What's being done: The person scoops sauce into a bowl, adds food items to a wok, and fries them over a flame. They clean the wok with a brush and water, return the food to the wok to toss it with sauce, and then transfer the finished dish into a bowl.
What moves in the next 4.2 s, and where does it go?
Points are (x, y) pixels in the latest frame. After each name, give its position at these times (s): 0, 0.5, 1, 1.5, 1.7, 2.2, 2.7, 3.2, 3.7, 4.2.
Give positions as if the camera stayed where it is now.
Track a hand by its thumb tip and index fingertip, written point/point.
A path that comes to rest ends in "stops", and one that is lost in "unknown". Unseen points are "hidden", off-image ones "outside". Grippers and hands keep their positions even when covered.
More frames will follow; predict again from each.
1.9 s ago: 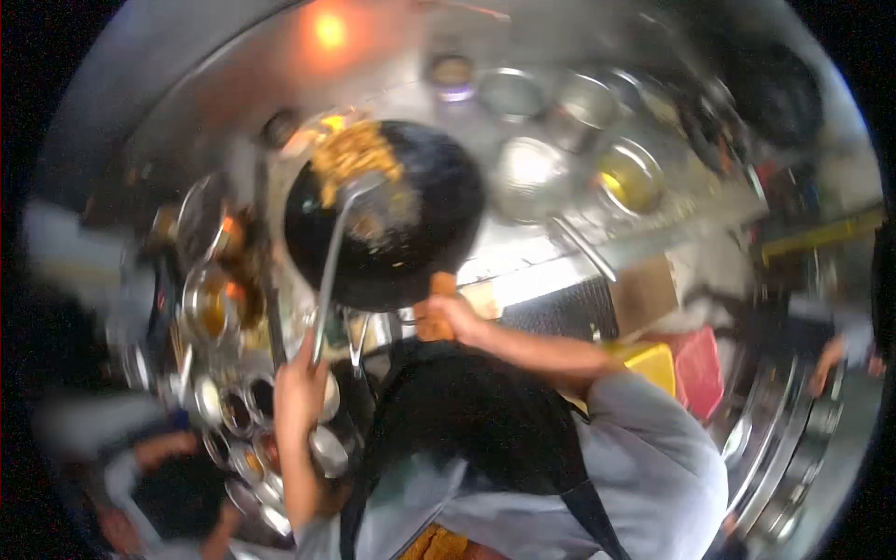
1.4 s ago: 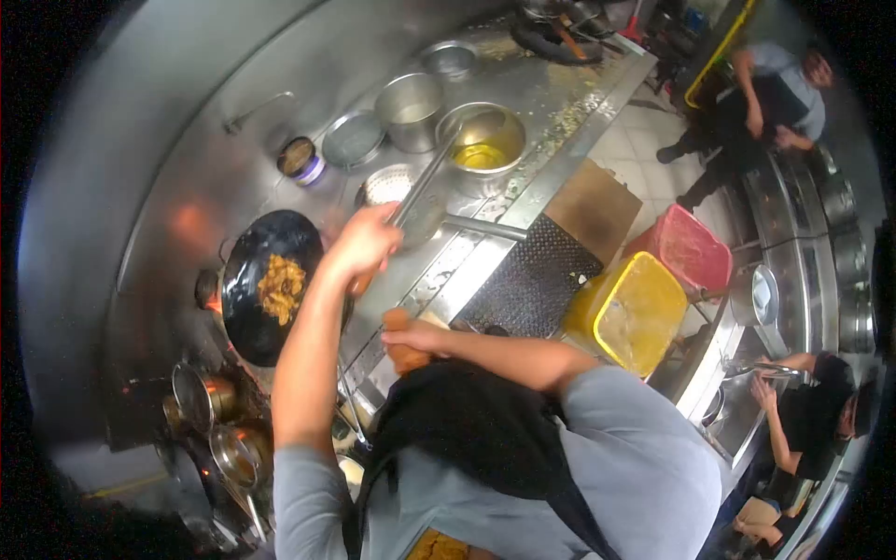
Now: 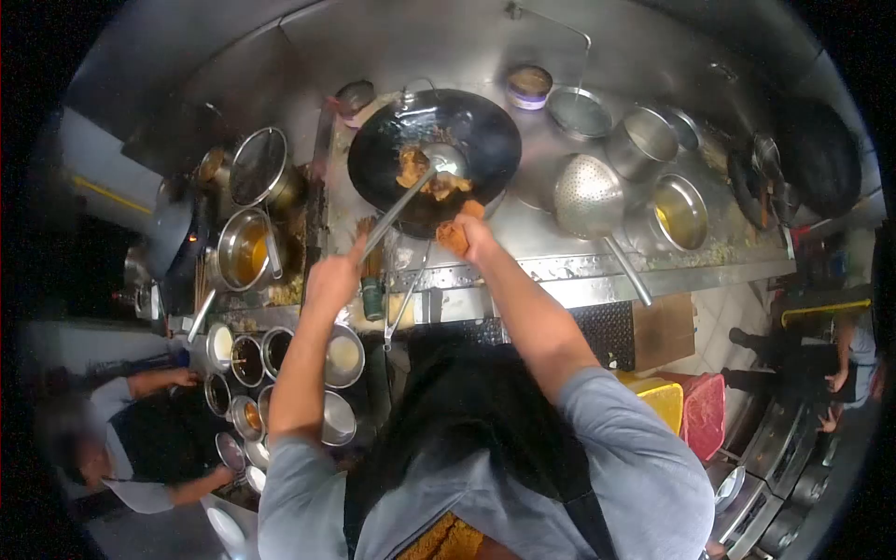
black wok: (435, 158) (438, 201) (450, 201) (466, 169) (455, 180) (477, 185) (528, 175) (545, 218) (497, 226) (474, 209)
long metal ladle with wooden handle: (399, 206) (394, 239) (402, 233) (364, 228) (442, 236) (482, 243) (528, 273) (614, 262) (608, 502) outside
orange cloth: (458, 230) (473, 309) (480, 310) (497, 292) (495, 273) (528, 280) (592, 261) (621, 265) (574, 249) (543, 238)
golden fried food pieces: (428, 174) (428, 141) (438, 148) (464, 150) (472, 173) (504, 177) (543, 193) (628, 180) (591, 541) outside
left hand: (359, 266)/(362, 236) (367, 325)/(358, 293) (365, 318)/(361, 282) (355, 289)/(353, 269) (426, 279)/(435, 268) (465, 296)/(470, 286) (544, 332)/(528, 313) (626, 333)/(615, 304) (643, 502)/(623, 490) outside
right hand: (452, 217)/(448, 216) (466, 290)/(458, 287) (472, 284)/(462, 279) (491, 280)/(492, 264) (494, 264)/(491, 258) (522, 257)/(509, 259) (588, 252)/(578, 244) (612, 256)/(604, 256) (568, 232)/(555, 242) (540, 224)/(522, 231)

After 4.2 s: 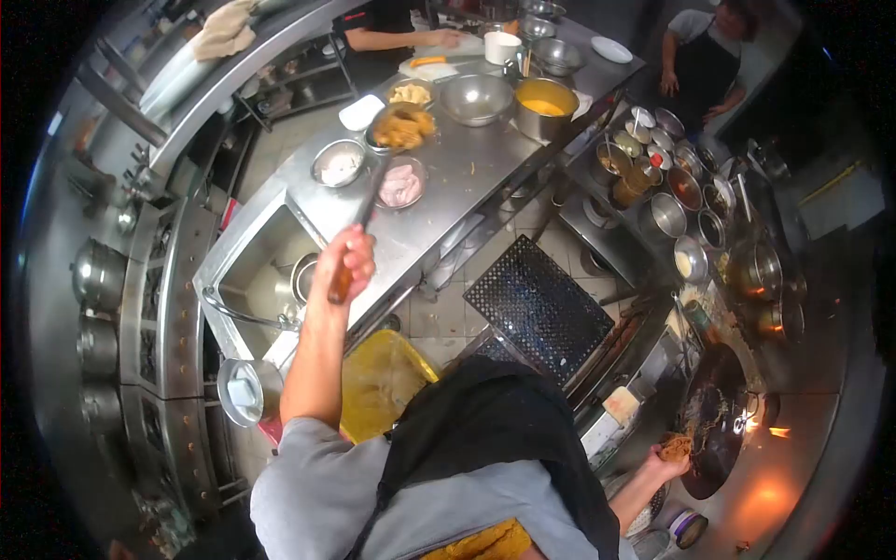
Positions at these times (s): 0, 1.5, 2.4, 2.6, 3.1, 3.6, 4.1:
long metal ladle with wooden handle: (374, 189) (353, 129) (732, 502) (712, 513) (668, 544) (706, 524) (753, 390)
orange cloth: (675, 448) (703, 449) (607, 500) (551, 487) (525, 489) (522, 457) (722, 400)
golden fried food pieces: (402, 129) (374, 104) hidden hidden hidden hidden hidden
left hand: (357, 222)/(359, 224) (362, 160)/(360, 148) (726, 472)/(733, 478) (714, 497)/(709, 499) (661, 523)/(662, 524) (710, 504)/(709, 503) (749, 346)/(745, 352)
right hand: (691, 450)/(688, 438) (712, 445)/(709, 435) (619, 506)/(610, 500) (562, 504)/(556, 498) (530, 503)/(528, 497) (536, 474)/(531, 470) (721, 411)/(717, 402)

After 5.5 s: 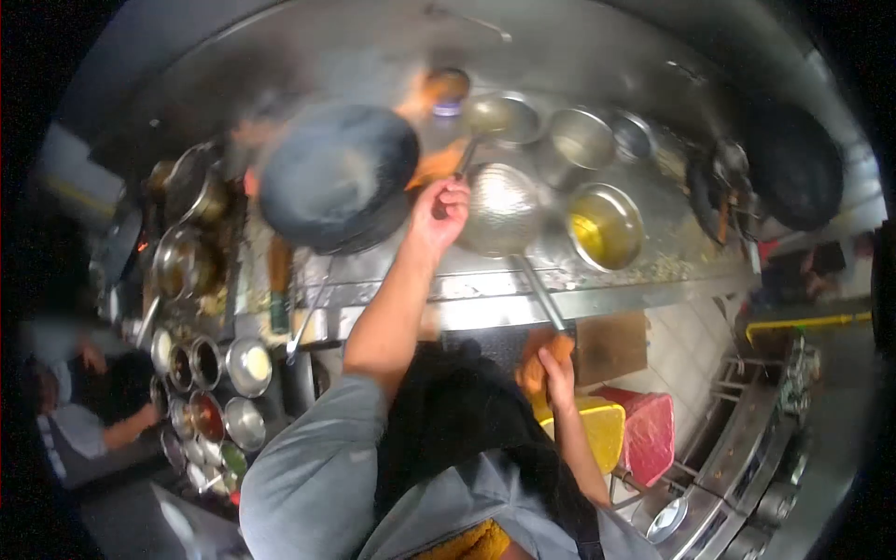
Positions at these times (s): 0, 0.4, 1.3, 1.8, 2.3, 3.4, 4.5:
long metal ladle with wooden handle: (466, 157) (302, 235) (227, 214) (276, 245) (273, 236) (280, 233) (248, 245)
orange cloth: (540, 363) (404, 324) (409, 316) stops
bamboo wok brush with green handle: (279, 284) (279, 284) (284, 281) (336, 173) (345, 171) (345, 168) (342, 175)
left hand: (447, 178)/(457, 176) (277, 289)/(283, 277) (215, 279)/(218, 247) (259, 288)/(262, 287) (259, 277)/(261, 274) (258, 283)/(272, 273) (214, 309)/(214, 299)
right hand: (542, 350)/(542, 339) (395, 319)/(410, 300) (292, 308)/(296, 306) (349, 184)/(358, 154) (345, 185)/(354, 166) (355, 184)/(356, 164) (348, 178)/(348, 157)

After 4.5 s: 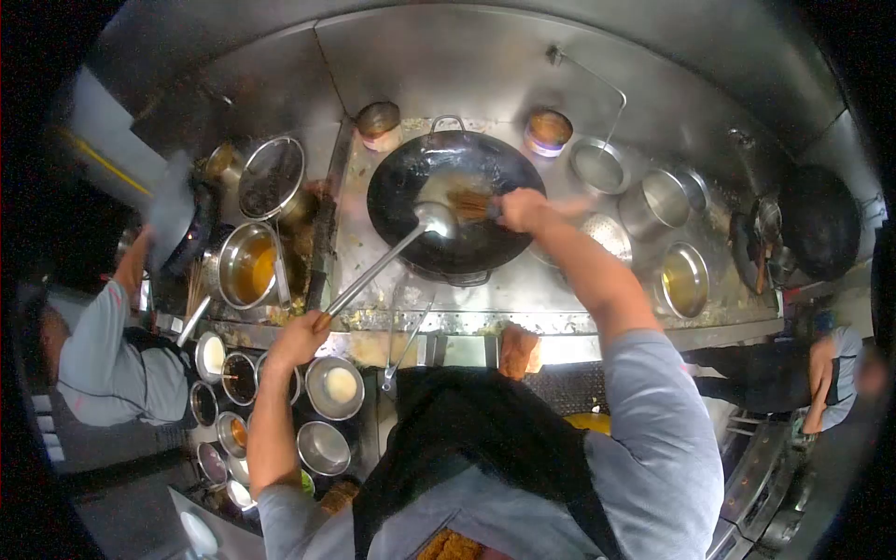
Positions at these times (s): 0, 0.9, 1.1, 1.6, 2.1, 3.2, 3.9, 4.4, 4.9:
black wok: (456, 202) (456, 202) (456, 202) (456, 202) (456, 202) (457, 206) (458, 210) (487, 207) (467, 225)
long metal ladle with wooden handle: (381, 265) (413, 270) (518, 256) (686, 297) (691, 290) stops
bamboo wok brush with green handle: (476, 206) (509, 211) (597, 245) (645, 331) (654, 306) (459, 207) (383, 231) (354, 269) (375, 287)
left hand: (328, 330)/(325, 317) (400, 358)/(400, 350) (477, 362)/(477, 354) (665, 327)/(661, 325) (657, 382)/(652, 340) (456, 219)/(454, 204) (375, 249)/(381, 222) (368, 315)/(347, 291) (387, 328)/(385, 310)
right hand: (497, 213)/(493, 191) (542, 250)/(556, 231) (621, 322)/(636, 305) (682, 360)/(673, 354) (650, 382)/(668, 358) (454, 283)/(454, 281) (467, 289)/(469, 289) (507, 279)/(524, 282) (466, 301)/(474, 300)

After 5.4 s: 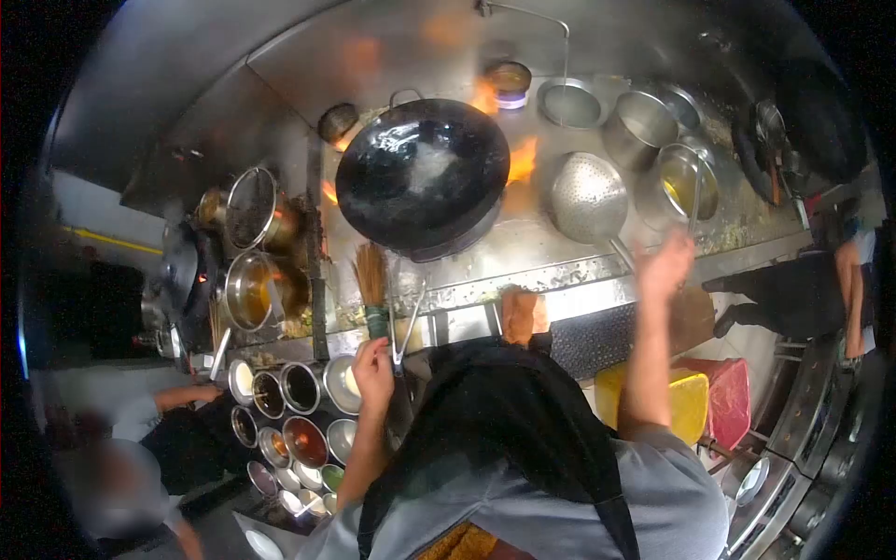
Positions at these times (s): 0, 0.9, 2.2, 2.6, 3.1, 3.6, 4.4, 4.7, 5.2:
long metal ladle with wooden handle: (696, 196) (608, 127) (602, 133) (608, 131) (503, 211) (650, 184) (697, 228) stops
bamboo wok brush with green handle: (374, 290) (371, 295) (371, 295) (371, 295) (371, 286) (334, 276) (432, 172) (432, 166) (435, 197)
left hand: (383, 345)/(386, 338) (453, 256)/(448, 245) (453, 445)/(449, 439) (405, 378)/(403, 374) (379, 322)/(363, 301) (350, 322)/(331, 300) (416, 193)/(424, 174) (415, 188)/(421, 167) (413, 202)/(421, 181)
right hand: (639, 245)/(660, 231) (624, 134)/(629, 138) (617, 164)/(619, 162) (634, 135)/(623, 136) (580, 260)/(556, 250) (639, 274)/(656, 245) (652, 252)/(673, 235) (426, 263)/(425, 253) (431, 260)/(432, 261)

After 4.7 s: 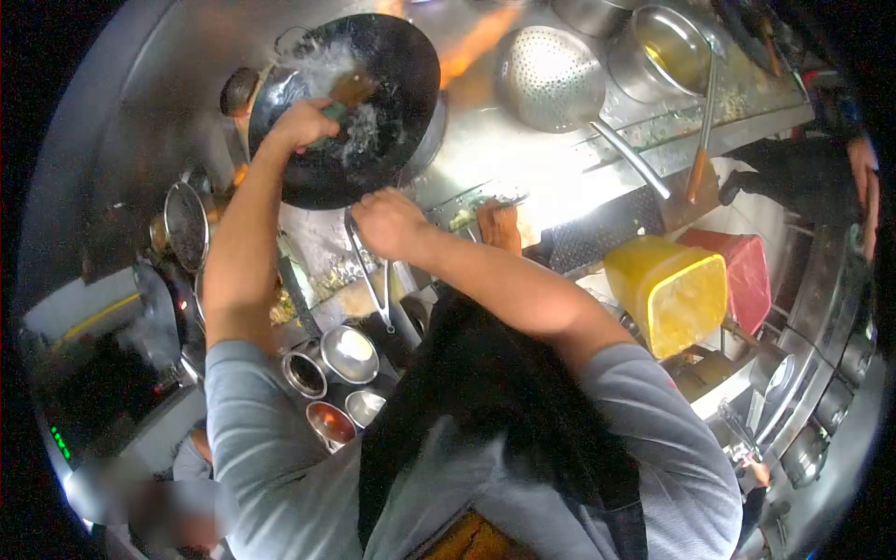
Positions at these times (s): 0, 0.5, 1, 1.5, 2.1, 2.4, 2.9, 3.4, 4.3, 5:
bamboo wok brush with green handle: (344, 98) (361, 131) (338, 78) (385, 85) (300, 161) (314, 145) (331, 142) (350, 101) (347, 129) (251, 128)
left hand: (326, 137)/(328, 108) (329, 154)/(334, 123) (334, 119)/(325, 92) (365, 139)/(358, 105) (282, 172)/(290, 144) (298, 154)/(308, 127) (304, 146)/(313, 118) (348, 139)/(338, 117) (331, 183)/(330, 160) (259, 155)/(231, 144)
right hand: (367, 221)/(364, 208) (372, 215)/(375, 214) (376, 217)/(381, 215) (376, 215)/(381, 215) (377, 218)/(383, 220) (374, 215)/(381, 216) (383, 213)/(385, 216) (378, 212)/(382, 214) (364, 215)/(372, 210) (378, 213)/(385, 210)

